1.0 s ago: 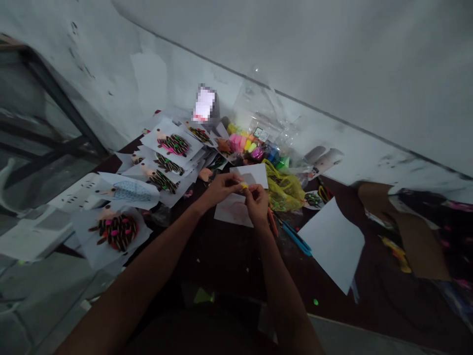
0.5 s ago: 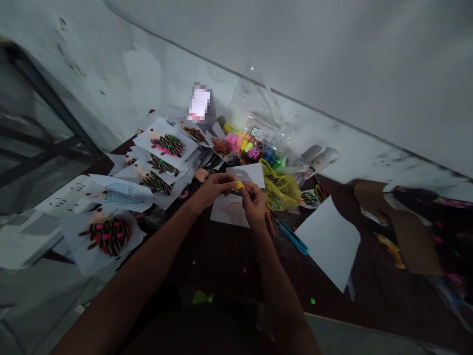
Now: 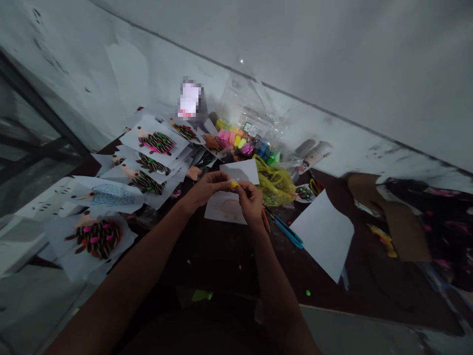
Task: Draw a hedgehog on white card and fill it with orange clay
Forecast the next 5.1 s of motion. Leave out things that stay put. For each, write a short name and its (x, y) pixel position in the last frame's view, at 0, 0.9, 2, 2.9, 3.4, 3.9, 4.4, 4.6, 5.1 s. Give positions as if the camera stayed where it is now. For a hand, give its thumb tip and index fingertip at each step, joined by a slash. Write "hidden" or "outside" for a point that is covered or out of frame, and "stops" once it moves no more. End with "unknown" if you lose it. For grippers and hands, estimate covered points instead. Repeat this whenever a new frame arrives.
small yellow clay packet: (234, 184) (231, 185) (249, 190) hidden hidden hidden hidden hidden hidden
pale orange clay lump: (194, 173) (194, 173) hidden (227, 185) (228, 184) (227, 182) (228, 184) stops
left hand: (234, 184)/(231, 183) (232, 182)/(231, 181) (201, 171)/(208, 167) (232, 177)/(231, 171) (234, 182)/(231, 183) (230, 180)/(231, 179) (234, 183)/(231, 185) stops

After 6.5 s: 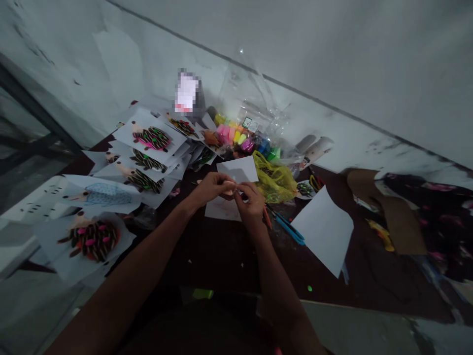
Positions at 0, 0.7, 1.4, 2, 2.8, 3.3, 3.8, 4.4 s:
pale orange clay lump: (229, 187) (229, 185) (219, 179) (215, 178) (210, 176) stops
left hand: (240, 187)/(235, 187) (238, 185)/(235, 181) (220, 174)/(221, 174) (238, 185)/(232, 194) (212, 193)/(222, 193) (209, 197)/(223, 193) stops
right hand: (234, 190)/(231, 189) (232, 189)/(229, 186) (243, 184)/(240, 187) (233, 190)/(231, 190) (217, 203)/(215, 205) (216, 204)/(214, 205) (219, 207)/(212, 203) (221, 210)/(212, 206)

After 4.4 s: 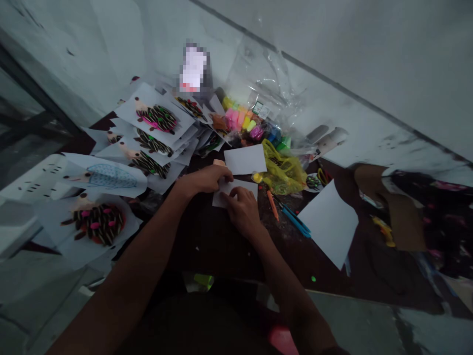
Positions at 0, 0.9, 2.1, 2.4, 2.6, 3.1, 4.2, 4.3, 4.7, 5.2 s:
left hand: (215, 186)/(231, 183) (215, 186)/(230, 182) (220, 200)/(235, 184) (217, 197)/(233, 183) (216, 197)/(232, 184) (217, 197)/(233, 184) stops
right hand: (229, 200)/(220, 194) (233, 201)/(227, 195) (237, 201)/(230, 193) (239, 201)/(228, 193) (233, 202)/(220, 193) (232, 204)/(224, 195) (236, 204)/(229, 196) (237, 203)/(230, 195) (238, 200)/(231, 191) (248, 201)/(236, 191)

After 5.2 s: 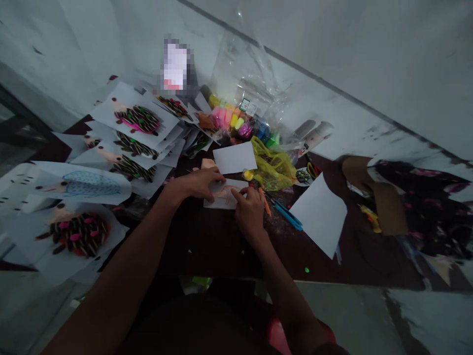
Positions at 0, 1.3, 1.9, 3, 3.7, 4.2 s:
right hand: (240, 199)/(228, 190) (232, 203)/(220, 193) (232, 205)/(220, 196) (229, 201)/(222, 192) (234, 202)/(224, 194) (229, 205)/(220, 197)

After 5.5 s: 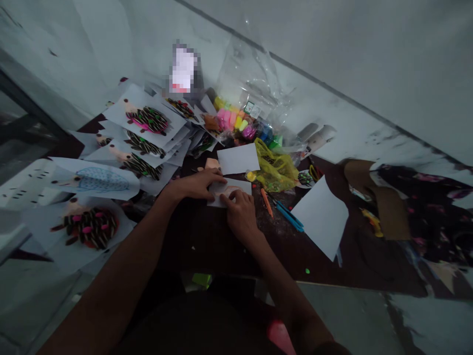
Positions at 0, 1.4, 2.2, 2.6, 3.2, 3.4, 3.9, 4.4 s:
left hand: (211, 198)/(226, 184) (207, 191)/(225, 182) stops

